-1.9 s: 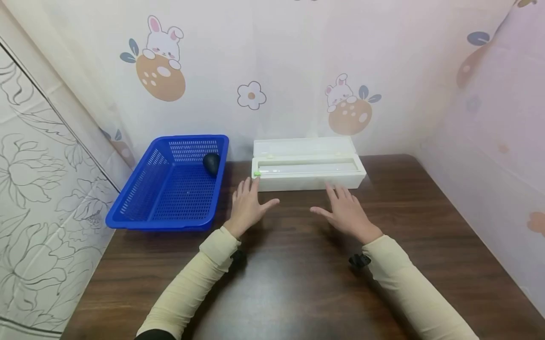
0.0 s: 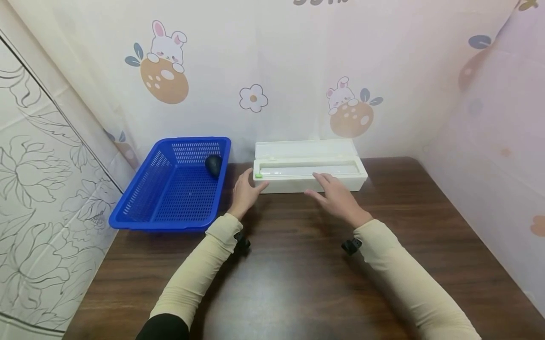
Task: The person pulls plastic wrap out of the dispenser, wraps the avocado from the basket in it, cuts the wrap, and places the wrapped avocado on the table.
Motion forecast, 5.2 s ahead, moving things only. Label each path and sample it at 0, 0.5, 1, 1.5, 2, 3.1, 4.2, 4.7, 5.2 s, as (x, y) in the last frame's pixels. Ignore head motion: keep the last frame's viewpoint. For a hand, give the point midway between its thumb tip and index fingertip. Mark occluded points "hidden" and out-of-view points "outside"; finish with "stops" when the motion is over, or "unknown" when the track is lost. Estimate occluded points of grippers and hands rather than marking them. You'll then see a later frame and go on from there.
right hand: (318, 183) (315, 182) (312, 182) (313, 182) (316, 179) (328, 170) (353, 164) (362, 168) (367, 169)

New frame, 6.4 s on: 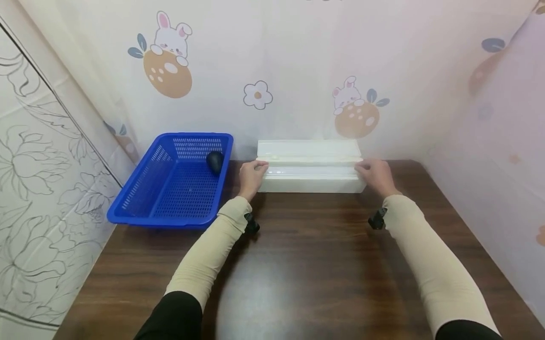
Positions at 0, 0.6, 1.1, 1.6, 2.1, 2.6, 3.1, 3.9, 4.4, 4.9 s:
left hand: (276, 164) (276, 164) (276, 164) (275, 162) (275, 160) (276, 159) (275, 157) (275, 153) (274, 150) (275, 148)
right hand: (366, 166) (366, 165) (367, 164) (369, 162) (371, 160) (373, 159) (374, 157) (379, 153) (381, 150) (383, 147)

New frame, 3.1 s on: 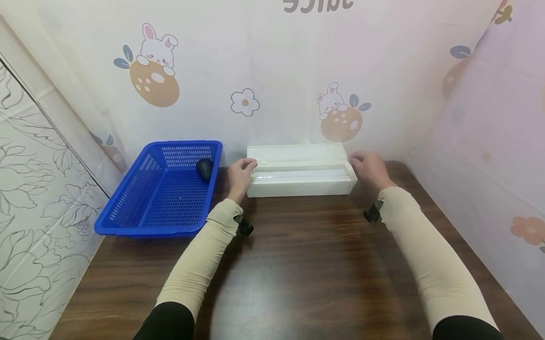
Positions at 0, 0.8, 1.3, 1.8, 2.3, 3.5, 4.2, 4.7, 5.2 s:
clear plastic wrap: (301, 170) (302, 168) (302, 167) (303, 165) (304, 164) (303, 160) (306, 158) stops
left hand: (264, 161) (263, 157) (262, 154) (263, 152) (262, 150) (261, 141) (260, 137) stops
right hand: (358, 158) (363, 155) (364, 151) (366, 149) (368, 145) (375, 136) (380, 131) (382, 128) (387, 127)

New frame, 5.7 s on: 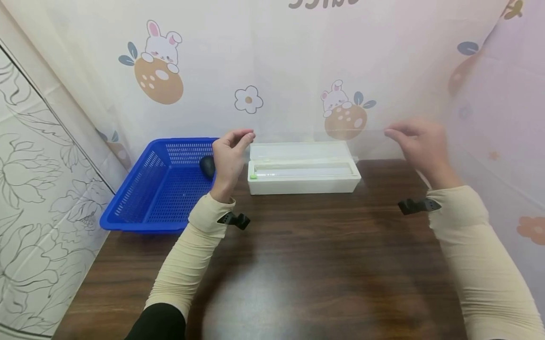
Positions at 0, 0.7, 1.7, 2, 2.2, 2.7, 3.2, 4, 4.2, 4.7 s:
clear plastic wrap: (312, 153) (313, 156) (316, 168) (316, 176) (315, 182) (314, 190) (314, 196) (311, 204) (310, 205) (309, 209)
left hand: (261, 131) (259, 136) (261, 163) (261, 178) (262, 188) (264, 204) (267, 208) (272, 216) (273, 217) (274, 223)
right hand: (397, 128) (405, 136) (412, 168) (413, 182) (412, 193) (410, 205) (400, 210) (384, 214) (382, 215) (374, 221)

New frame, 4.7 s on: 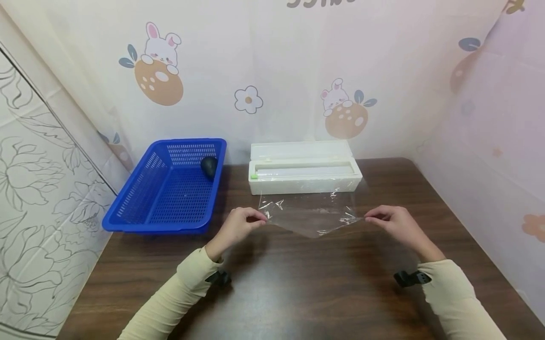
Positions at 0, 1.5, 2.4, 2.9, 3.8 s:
left hand: (275, 223) (270, 251) (274, 254) (276, 241) (264, 212)
right hand: (376, 220) (374, 238) (373, 246) stops

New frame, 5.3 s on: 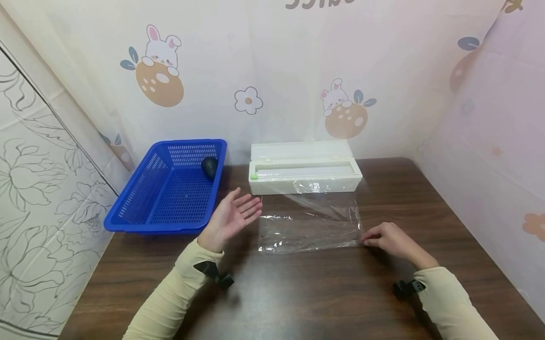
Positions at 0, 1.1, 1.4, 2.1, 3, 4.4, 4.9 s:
left hand: (252, 193) (233, 168) (226, 162) (211, 158) (200, 156) (194, 161) (198, 162)

